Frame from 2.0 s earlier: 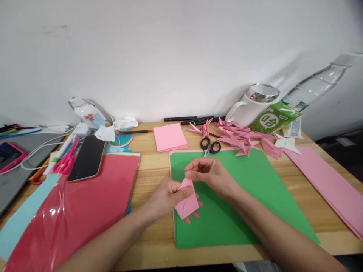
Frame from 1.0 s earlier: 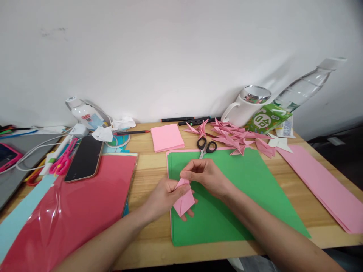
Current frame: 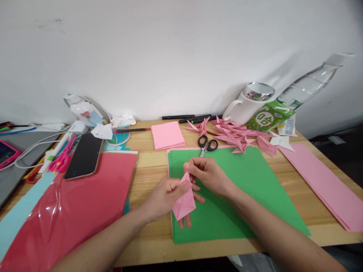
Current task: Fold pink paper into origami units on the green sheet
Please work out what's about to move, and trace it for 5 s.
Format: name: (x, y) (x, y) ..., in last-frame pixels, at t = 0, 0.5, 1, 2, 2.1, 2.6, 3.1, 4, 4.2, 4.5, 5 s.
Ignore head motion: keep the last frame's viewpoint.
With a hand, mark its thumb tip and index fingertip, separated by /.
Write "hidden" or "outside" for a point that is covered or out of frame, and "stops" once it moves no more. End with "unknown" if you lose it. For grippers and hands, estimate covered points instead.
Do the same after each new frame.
left hand: (194, 182)/(202, 200) (190, 180)/(194, 189) (184, 168)/(199, 188) (188, 176)/(199, 196) (187, 175)/(197, 194) (187, 178)/(196, 196) (187, 177)/(194, 194) (189, 180)/(195, 193) (190, 180)/(194, 191) (192, 184)/(193, 201) (184, 182)/(182, 177)
right hand: (182, 163)/(189, 176) (183, 170)/(185, 176) (183, 174)/(186, 178) (185, 175)/(190, 182) (184, 174)/(189, 181) (185, 174)/(188, 180) (184, 174)/(187, 180) (184, 166)/(191, 177) (184, 163)/(191, 176) (180, 177)/(187, 182) (180, 175)/(188, 178)

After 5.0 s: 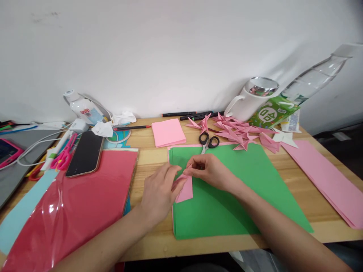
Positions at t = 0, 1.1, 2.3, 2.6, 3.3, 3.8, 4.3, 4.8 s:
folded pink origami paper: (185, 190) (188, 180) (186, 180) (188, 188) (185, 187) (185, 171) (183, 170) (186, 173)
left hand: (185, 178)/(182, 174) (188, 199)/(194, 188) (194, 204)/(192, 197) (187, 190)/(185, 195) (184, 192)/(179, 185) (189, 178)/(179, 178) (189, 176)/(179, 176) (190, 181)/(179, 181)
right hand: (181, 172)/(189, 175) (191, 174)/(191, 174) (194, 181)/(192, 181) (194, 189)/(191, 177) (190, 181)/(186, 176) (182, 166)/(189, 169) (180, 172)/(188, 174) (181, 177)/(190, 175)

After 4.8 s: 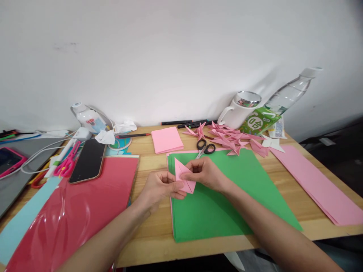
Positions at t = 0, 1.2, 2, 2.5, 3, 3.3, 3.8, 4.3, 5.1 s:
folded pink origami paper: (184, 176) (177, 164) (178, 166) (179, 170) (180, 178) (181, 175) (179, 175) (180, 176) (179, 186)
left hand: (189, 183)/(179, 185) (180, 175)/(176, 168) (176, 171)/(182, 167) (181, 173)/(181, 171) (182, 174)/(181, 172) (180, 169)/(182, 166) (183, 172)/(183, 172) (181, 171)/(184, 171) (181, 174)/(181, 182)
right hand: (180, 180)/(188, 179) (180, 174)/(180, 163) (183, 170)/(182, 167) (181, 173)/(183, 170) (181, 172)/(183, 172) (183, 170)/(185, 167) (184, 167)/(184, 167) (184, 168)/(185, 169) (178, 178)/(185, 178)

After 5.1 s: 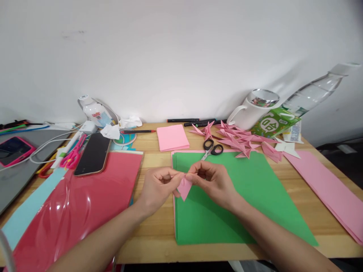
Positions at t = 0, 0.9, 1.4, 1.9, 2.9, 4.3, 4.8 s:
folded pink origami paper: (184, 187) (182, 181) (182, 185) (180, 190) (176, 161) (172, 170) (173, 173)
left hand: (186, 174)/(187, 182) (188, 175)/(182, 177) (185, 171)/(176, 184) (186, 174)/(179, 181) (183, 166)/(182, 171) (177, 171)/(181, 165) (176, 173)/(176, 171)
right hand: (184, 179)/(190, 178) (189, 165)/(185, 163) unknown

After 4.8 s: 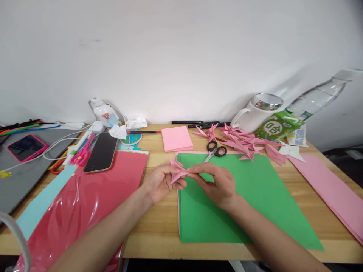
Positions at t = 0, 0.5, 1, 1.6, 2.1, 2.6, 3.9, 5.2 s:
folded pink origami paper: (179, 172) (182, 174) (184, 172) (186, 175) (190, 177) (185, 171) (189, 173) (190, 175)
left hand: (181, 172)/(181, 170) (186, 174)/(182, 171) (191, 173)/(183, 175) (192, 171)/(187, 176) (194, 175)/(190, 177) (189, 171)/(184, 171) (193, 173)/(190, 177) (192, 173)/(189, 174)
right hand: (192, 174)/(191, 173) (187, 172)/(187, 174) (188, 173)/(188, 175) (188, 177)/(191, 180) (188, 174)/(192, 181) (188, 173)/(190, 174) stops

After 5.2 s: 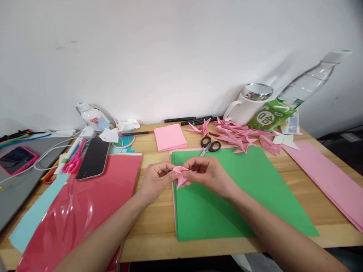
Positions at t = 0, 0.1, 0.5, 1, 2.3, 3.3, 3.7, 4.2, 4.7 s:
folded pink origami paper: (181, 175) (181, 174) (184, 165) (184, 166) (180, 172) (182, 166) (183, 165) (184, 168) (181, 167)
left hand: (183, 173)/(181, 173) (183, 172)/(181, 173) (184, 171)/(182, 180) (184, 170)/(179, 182) (181, 168)/(181, 173) (180, 167)/(180, 168) stops
right hand: (182, 178)/(183, 175) (182, 179)/(183, 175) (182, 169)/(187, 168) (181, 169)/(186, 169) (180, 173)/(186, 173) (180, 171)/(177, 163) (181, 169)/(179, 163) (181, 170)/(180, 167) (182, 170)/(184, 165)

